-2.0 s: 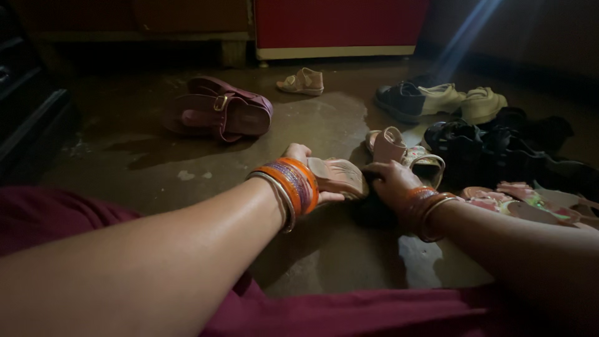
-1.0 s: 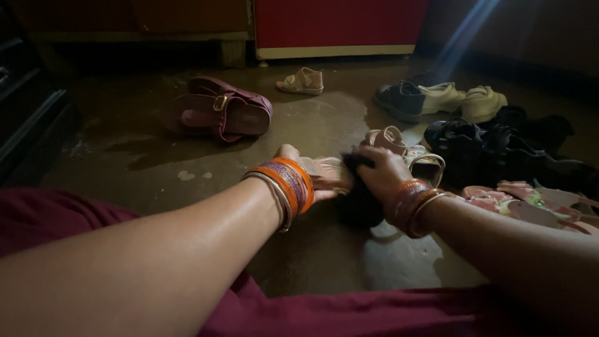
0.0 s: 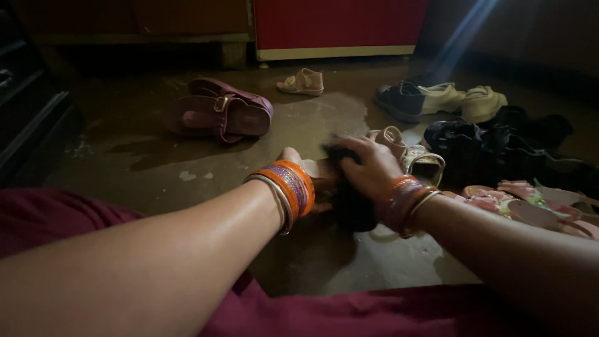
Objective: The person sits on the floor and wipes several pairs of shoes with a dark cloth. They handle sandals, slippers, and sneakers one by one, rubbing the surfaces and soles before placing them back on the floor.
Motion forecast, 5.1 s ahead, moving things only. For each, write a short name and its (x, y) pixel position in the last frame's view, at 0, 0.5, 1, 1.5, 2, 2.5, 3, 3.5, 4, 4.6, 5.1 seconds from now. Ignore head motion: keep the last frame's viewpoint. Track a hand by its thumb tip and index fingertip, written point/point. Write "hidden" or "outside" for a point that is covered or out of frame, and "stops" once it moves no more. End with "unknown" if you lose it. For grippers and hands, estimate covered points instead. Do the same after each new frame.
floral patterned sandal with tan sole: (320, 174) (325, 174) (320, 165) (332, 172) (315, 171) (331, 176) (321, 173) (335, 161) (369, 157) (332, 161) (312, 147)
dark cloth: (351, 189) (355, 188) (341, 167) (364, 190) (324, 175) (359, 202) (345, 184) (367, 186) (415, 153) (379, 213) (340, 169)
left hand: (301, 156)/(327, 164) (311, 148)/(328, 162) (328, 169)/(320, 168) (367, 180)/(357, 174) (328, 176)/(318, 175) (367, 176)/(354, 172) (336, 170)/(324, 170) (341, 167)/(327, 166) (360, 160)/(333, 118) (318, 145)/(307, 136) (317, 140)/(314, 141)
right hand: (343, 160)/(331, 141) (357, 165)/(345, 150) (347, 147)/(336, 123) (372, 171)/(363, 153) (329, 174)/(308, 151) (376, 184)/(366, 165) (354, 169)/(334, 150) (380, 151)/(371, 159) (376, 129)/(366, 107) (381, 188)/(370, 172) (342, 148)/(328, 121)

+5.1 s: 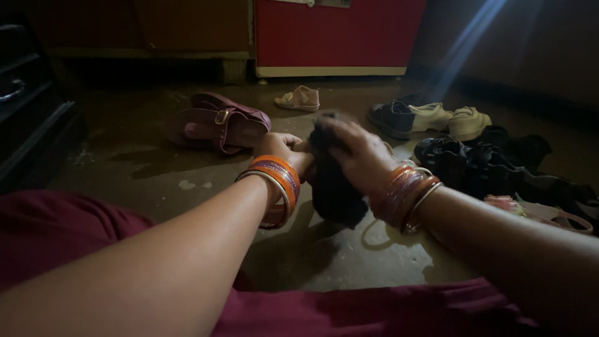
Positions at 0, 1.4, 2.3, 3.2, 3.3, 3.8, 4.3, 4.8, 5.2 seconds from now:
floral patterned sandal with tan sole: (309, 157) (320, 175) (324, 176) (332, 206) (333, 206) (322, 209) (319, 216) (318, 226) (327, 195)
dark cloth: (334, 178) (351, 207) (355, 208) (364, 220) (363, 220) (352, 224) (353, 202) (355, 203) (373, 184)
left hand: (314, 151)/(310, 152) (315, 159)/(313, 167) (314, 161)/(315, 166) (332, 203)/(337, 192) (335, 195)/(330, 187) (321, 224)/(321, 207) (310, 230)/(309, 209) (333, 229)/(306, 204) (328, 172)/(316, 181)
right hand: (336, 159)/(324, 134) (363, 195)/(348, 176) (362, 190)/(346, 168) (375, 207)/(380, 181) (373, 202)/(377, 177) (349, 201)/(339, 186) (358, 181)/(351, 164) (359, 182)/(351, 164) (381, 160)/(376, 140)

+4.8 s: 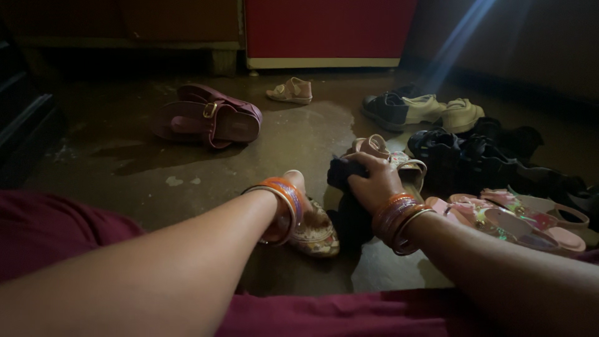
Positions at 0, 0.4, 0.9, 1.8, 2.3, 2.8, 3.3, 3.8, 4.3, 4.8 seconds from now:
floral patterned sandal with tan sole: (311, 223) (320, 191) (306, 179) (310, 213) (321, 200) (334, 190) (324, 192) (316, 193) (315, 194) (322, 192)
dark cloth: (348, 198) (367, 179) (392, 144) (322, 191) (336, 176) (361, 164) (341, 157) (308, 151) (313, 148) (343, 145)
left hand: (326, 226)/(298, 201) (320, 167)/(308, 177) (284, 135)/(295, 163) (263, 152)/(324, 181) (265, 134)/(325, 165) (276, 113)/(342, 159) (272, 110)/(340, 151) (262, 108)/(316, 130) (273, 108)/(332, 136) (283, 106)/(343, 149)
right hand: (353, 177)/(344, 158) (376, 154)/(371, 133) (407, 123)/(404, 99) (327, 189)/(322, 172) (338, 165)/(339, 147) (355, 150)/(365, 144) (338, 151)/(348, 140) (310, 161)/(319, 149) (313, 158)/(322, 146) (337, 142)/(347, 135)

